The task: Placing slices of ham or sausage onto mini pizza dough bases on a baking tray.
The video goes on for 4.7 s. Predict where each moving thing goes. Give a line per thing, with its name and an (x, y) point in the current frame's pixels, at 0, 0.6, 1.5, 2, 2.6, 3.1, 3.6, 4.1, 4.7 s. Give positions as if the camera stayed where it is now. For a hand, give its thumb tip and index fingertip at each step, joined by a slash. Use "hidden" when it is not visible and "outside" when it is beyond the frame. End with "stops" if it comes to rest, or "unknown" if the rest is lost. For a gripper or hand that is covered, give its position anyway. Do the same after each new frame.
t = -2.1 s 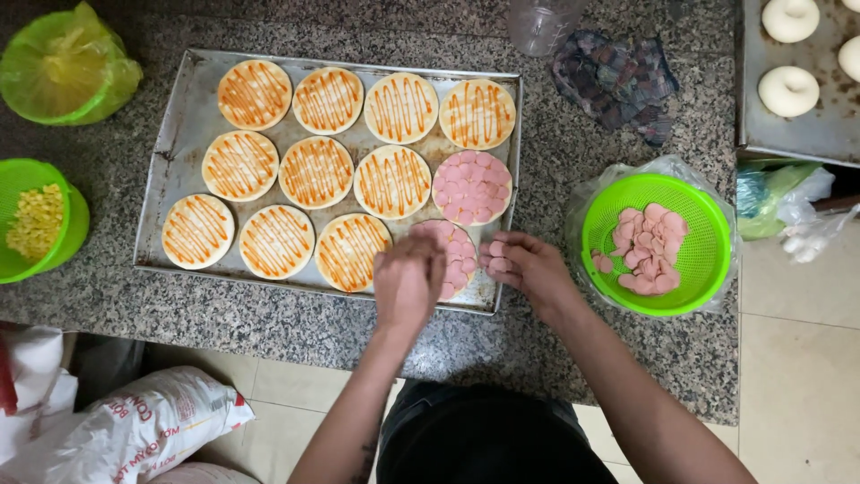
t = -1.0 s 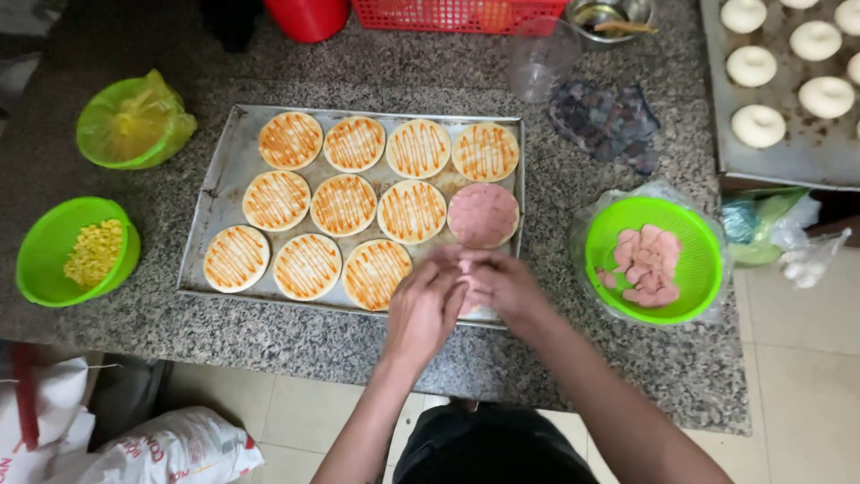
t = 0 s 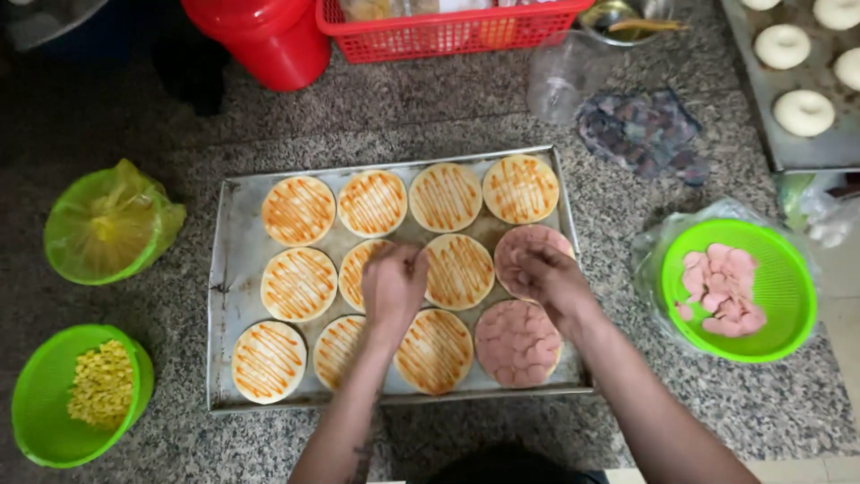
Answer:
small bunch of pink sausage slices: (521, 269) (511, 264) (480, 273) (496, 278) (489, 269) (479, 278) hidden hidden (531, 268)
left hand: (426, 256)/(420, 264) (458, 245)/(451, 247) (464, 267)/(461, 268) (458, 255)/(451, 260) (462, 253)/(456, 262) (473, 274)/(467, 276) (467, 274)/(462, 277) (454, 269)/(446, 278) (377, 269)/(372, 279)
right hand: (515, 257)/(514, 251) (508, 244)/(504, 242) (481, 270)/(479, 256) (493, 274)/(497, 260) (493, 267)/(497, 250) (486, 274)/(484, 256) (498, 263)/(496, 255) (504, 263)/(499, 257) (576, 276)/(596, 260)

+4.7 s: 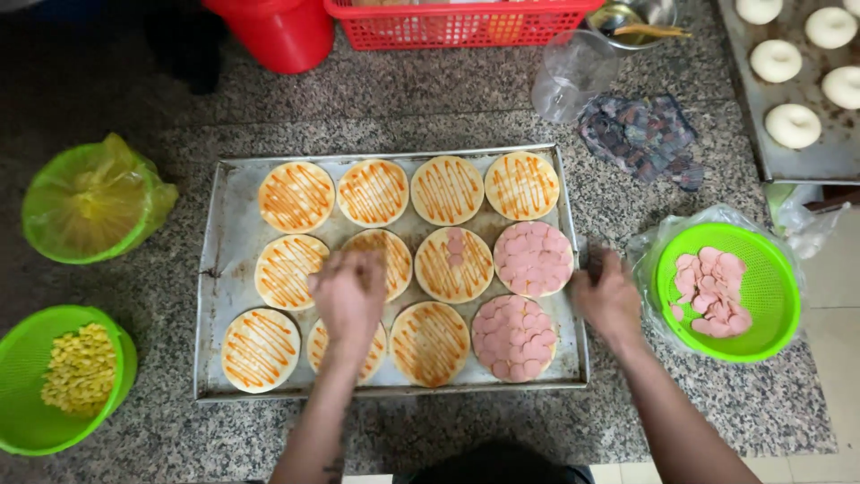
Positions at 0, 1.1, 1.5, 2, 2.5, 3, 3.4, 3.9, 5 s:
handful of pink sausage slices: hidden hidden hidden (743, 310) (780, 311) (764, 323) (583, 314) (544, 298) (551, 307)
left hand: (381, 257)/(375, 266) (438, 376)/(434, 354) (511, 310)/(510, 294) (562, 305)/(562, 288) (617, 324)/(610, 306) (623, 331)/(626, 316) (585, 325)/(601, 310) (534, 298)/(532, 293) (548, 288)/(540, 290)
right hand: (575, 274)/(594, 259) (621, 363)/(626, 359) (758, 396)/(759, 383) (730, 311)/(749, 296) (799, 311)/(782, 306) (782, 312)/(760, 306) (591, 294)/(581, 286) (540, 290)/(541, 286) (550, 288)/(546, 291)

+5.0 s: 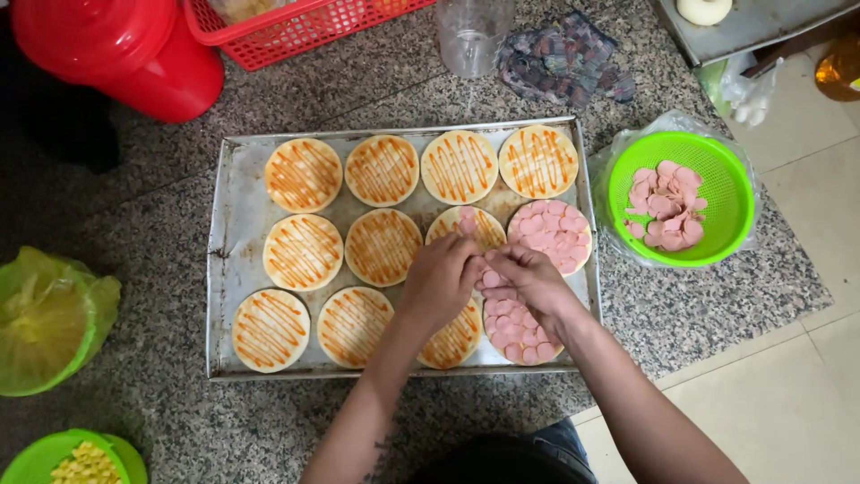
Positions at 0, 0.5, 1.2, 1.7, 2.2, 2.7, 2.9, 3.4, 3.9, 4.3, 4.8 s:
handful of pink sausage slices: (493, 274) (495, 269) (515, 264) (509, 264) (503, 263) (493, 274) (505, 266) (512, 264) (506, 258) (490, 263) (489, 251)
left hand: (480, 259)/(475, 262) (455, 255)/(448, 256) (466, 255)/(456, 260) (467, 252)/(459, 260) (464, 249)/(455, 259) (486, 276)/(478, 279) (447, 260)/(446, 260) (469, 271)/(462, 273) (467, 272)/(456, 278) (484, 259)/(485, 247) (429, 229)/(423, 237)
right hand: (485, 256)/(484, 259) (498, 250)/(496, 253) (516, 242)/(513, 246) (512, 240)/(508, 246) (509, 237)/(506, 243) (496, 254)/(495, 261) (511, 248)/(507, 254) (517, 254)/(515, 254) (508, 254)/(507, 250) (494, 256)/(489, 252) (495, 246)/(491, 235)

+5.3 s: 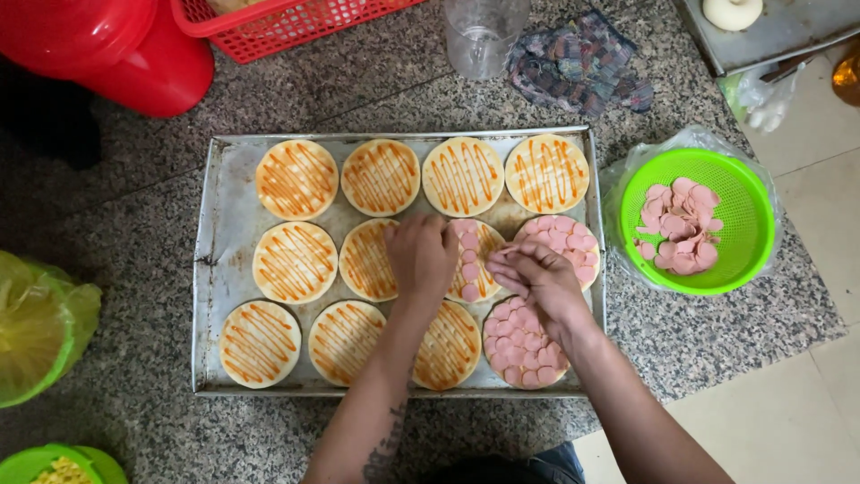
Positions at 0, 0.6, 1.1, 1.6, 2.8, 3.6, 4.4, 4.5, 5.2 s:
left hand: (451, 230)/(442, 235) (481, 260)/(478, 252) (450, 239)/(441, 243) (443, 234)/(432, 239) (438, 247)/(426, 253) (435, 260)/(431, 266) (437, 260)/(425, 269) (439, 261)/(427, 268) (521, 292)/(514, 295)
right hand: (510, 255)/(505, 247) (494, 255)/(488, 249) (504, 255)/(494, 233) (493, 250)/(491, 252) (497, 256)/(493, 251) (489, 260)/(475, 259) (500, 260)/(486, 260) (511, 256)/(497, 256) (681, 233)/(687, 211)

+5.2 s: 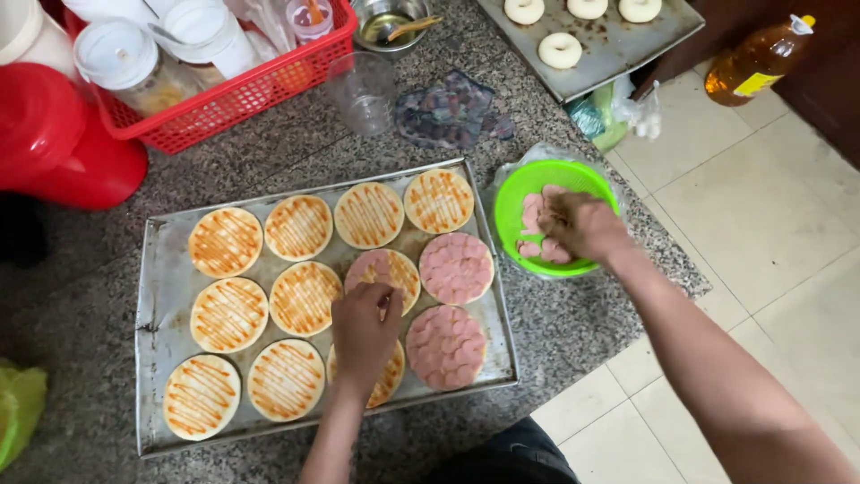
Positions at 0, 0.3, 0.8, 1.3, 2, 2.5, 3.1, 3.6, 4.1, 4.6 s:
large handful of pink sausage slices: (552, 215) (560, 209) (580, 198) (508, 236) (406, 301) (404, 299) (399, 300) (408, 288) (401, 290) (400, 296)
left hand: (399, 294)/(397, 299) (418, 304)/(416, 308) (446, 305)/(442, 305) (440, 291)/(438, 280) (394, 306)/(393, 296) (387, 299)/(391, 288) (385, 292)/(385, 282) (328, 294)/(329, 296) (354, 297)/(350, 304) (367, 292)/(366, 282)
right hand: (546, 226)/(553, 208) (553, 215)/(552, 204) (582, 181)/(573, 180) (517, 203)/(508, 217) (387, 269)/(392, 279) (383, 265)/(388, 277) (377, 274)/(381, 280) (403, 265)/(401, 271) (389, 278)/(395, 279) (391, 271)/(390, 277)

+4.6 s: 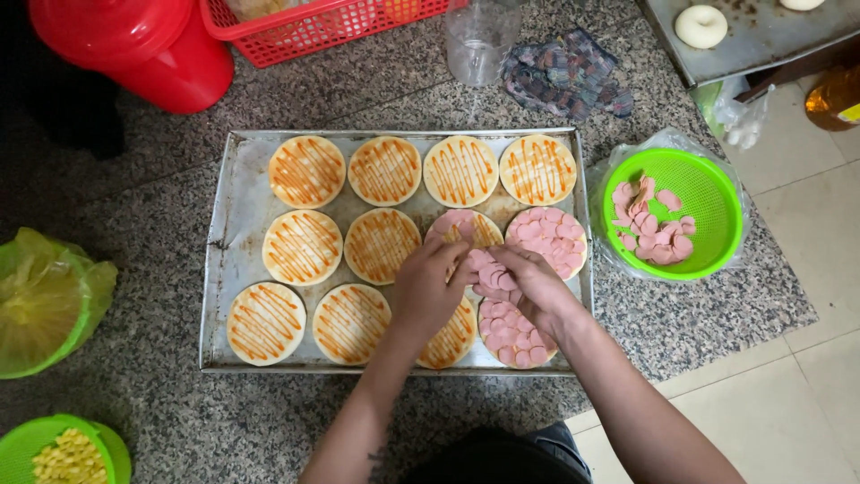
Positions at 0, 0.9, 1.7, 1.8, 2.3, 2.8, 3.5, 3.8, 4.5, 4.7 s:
left hand: (470, 266)/(469, 254) (473, 266)/(474, 264) (450, 271)/(441, 277) (449, 271)/(440, 274) (474, 258)/(468, 250) (477, 268)/(473, 265) (452, 240)/(449, 241) (446, 238)/(439, 240) (469, 255)/(465, 251) (432, 240)/(425, 245)

